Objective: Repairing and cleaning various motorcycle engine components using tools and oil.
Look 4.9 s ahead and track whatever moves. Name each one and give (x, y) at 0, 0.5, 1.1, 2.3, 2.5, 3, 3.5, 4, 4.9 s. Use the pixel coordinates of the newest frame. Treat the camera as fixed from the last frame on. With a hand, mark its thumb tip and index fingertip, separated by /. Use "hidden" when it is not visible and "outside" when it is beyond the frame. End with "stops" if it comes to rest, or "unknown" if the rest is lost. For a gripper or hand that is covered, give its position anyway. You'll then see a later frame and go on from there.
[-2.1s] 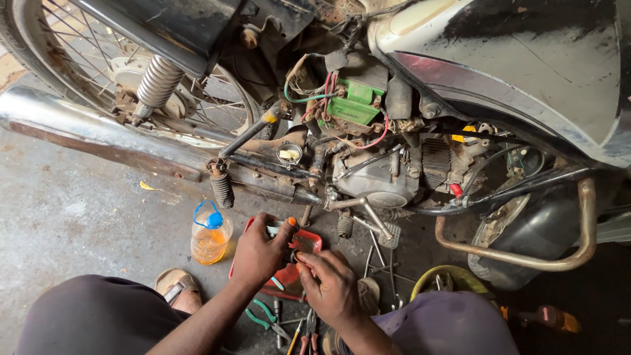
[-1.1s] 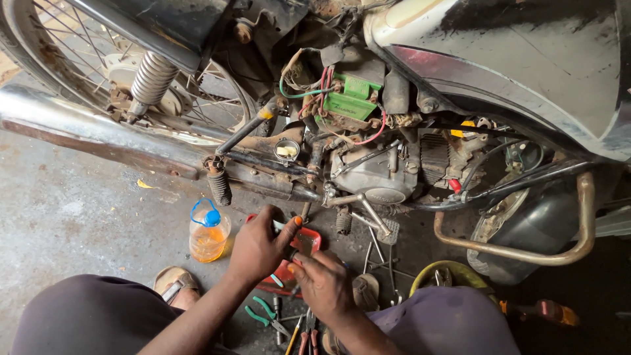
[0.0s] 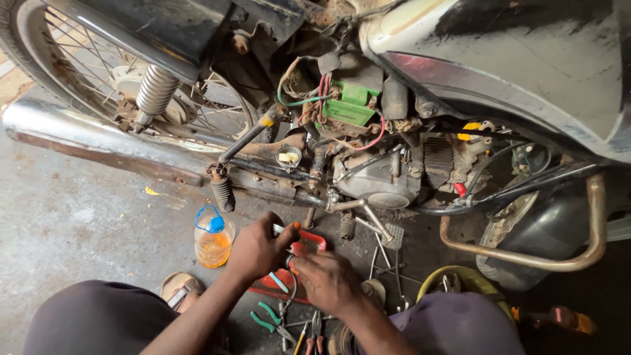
grey metal carburetor: (288, 252) (288, 232) (268, 269) (298, 247) (296, 248) (284, 256) (281, 256) (290, 246) (306, 253)
red-handled screwdriver: hidden (306, 285) hidden (323, 262) hidden hidden hidden hidden (340, 257)
left hand: (295, 225)/(277, 228) (303, 226)/(281, 216) (286, 243)/(282, 239) (286, 226)/(289, 228) (288, 225)/(291, 229) (283, 222)/(283, 247) (285, 217)/(295, 245) (306, 238)/(294, 221) (319, 273)/(300, 223)
right hand: (296, 268)/(292, 259) (304, 260)/(299, 264) (292, 276)/(283, 271) (321, 259)/(323, 267) (320, 263)/(321, 283) (311, 268)/(310, 261) (310, 265)/(305, 253) (323, 256)/(313, 256) (340, 259)/(331, 261)

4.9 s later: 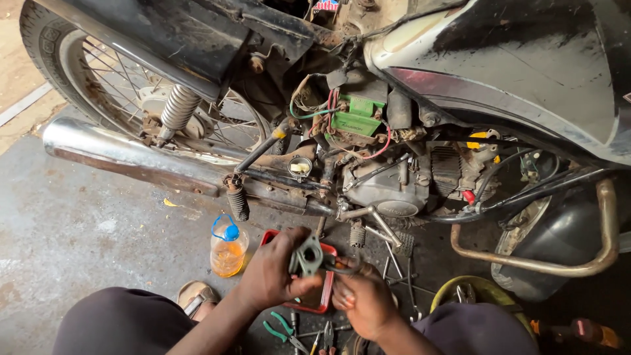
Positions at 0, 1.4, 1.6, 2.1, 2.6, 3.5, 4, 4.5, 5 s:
grey metal carburetor: (307, 259) (295, 250) (294, 269) (295, 260) (295, 263) (298, 258) (296, 262) (285, 270) (303, 263)
red-handled screwdriver: (340, 265) hidden hidden hidden (323, 283) hidden hidden hidden hidden
left hand: (318, 279)/(302, 231) (298, 241)/(286, 231) (296, 242)/(294, 252) (296, 239)/(289, 234) (298, 243)/(287, 248) (297, 253)/(289, 257) (291, 241)/(287, 258) (285, 242)/(290, 257) (292, 247)/(295, 238)
right hand: (340, 267)/(332, 269) (316, 277)/(311, 269) (314, 284)/(308, 276) (314, 279)/(307, 275) (311, 277)/(302, 275) (324, 264)/(316, 265) (322, 270)/(317, 268) (318, 278)/(315, 269) (329, 270)/(322, 273)

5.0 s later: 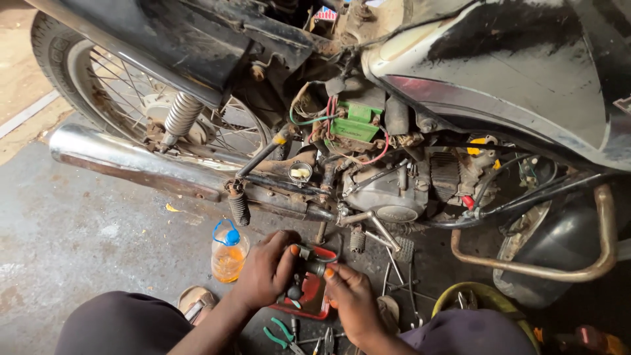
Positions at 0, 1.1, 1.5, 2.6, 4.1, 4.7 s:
grey metal carburetor: (304, 266) (287, 281) (307, 271) (300, 254) (296, 258) (295, 268)
red-handled screwdriver: hidden hidden hidden (334, 284) (318, 279) (313, 285)
left hand: (293, 250)/(296, 241) (284, 260)/(296, 267) (297, 258)/(299, 246) (306, 253)/(293, 238) (283, 232)/(295, 248) (294, 239)/(299, 260)
right hand: (330, 273)/(323, 276) (320, 297)/(316, 288) (337, 275)/(332, 282) (331, 276)/(321, 276) (318, 284)/(321, 264) (315, 283)/(316, 274)

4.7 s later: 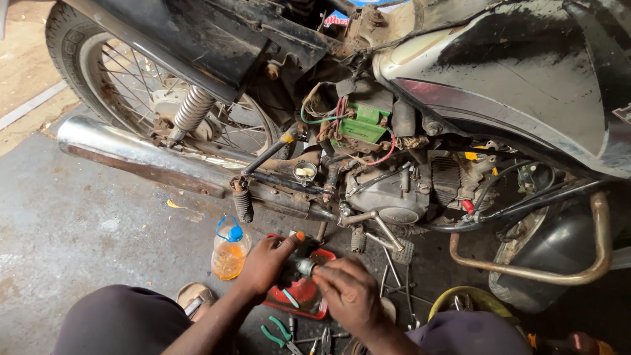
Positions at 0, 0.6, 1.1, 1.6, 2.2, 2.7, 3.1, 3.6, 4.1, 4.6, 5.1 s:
grey metal carburetor: (298, 262) (294, 261) (299, 248) (310, 255) (310, 255) (313, 243) (313, 229) (310, 249) (305, 252) (278, 225) (283, 231)
red-handled screwdriver: (315, 280) (310, 285) (311, 291) hidden hidden (321, 281) (325, 283) (322, 290) (323, 288) (293, 320) hidden
left hand: (298, 233)/(301, 255) (301, 238)/(299, 253) (307, 225)/(309, 237) (324, 232)/(310, 250) (320, 227)/(308, 246) (324, 223)/(311, 232) (327, 233)/(305, 224) (319, 232)/(304, 247) (310, 229)/(296, 250) (264, 203)/(283, 215) (285, 223)/(291, 214)
right hand: (317, 278)/(318, 269) (313, 284)/(305, 266) (313, 270)/(310, 258) (333, 274)/(322, 265) (333, 269)/(324, 262) (331, 262)/(326, 253) (333, 260)/(325, 254) (328, 268)/(322, 264) (328, 266)/(318, 259) (295, 316)/(295, 313) (339, 304)/(347, 291)

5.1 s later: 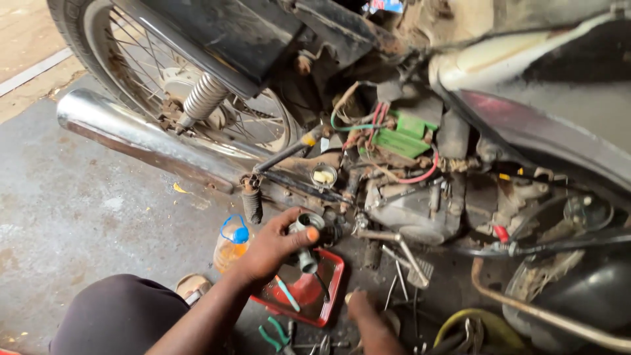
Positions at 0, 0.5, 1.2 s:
grey metal carburetor: (307, 240) (304, 246) (294, 251)
cream squeeze bottle with blue nozzle: (350, 298) (346, 338) (401, 273)
left hand: (311, 232)/(316, 220) (308, 222)/(319, 226) (301, 222)/(304, 243)
right hand: (346, 310)/(355, 296) (336, 325)/(348, 329) (401, 287)/(406, 253)

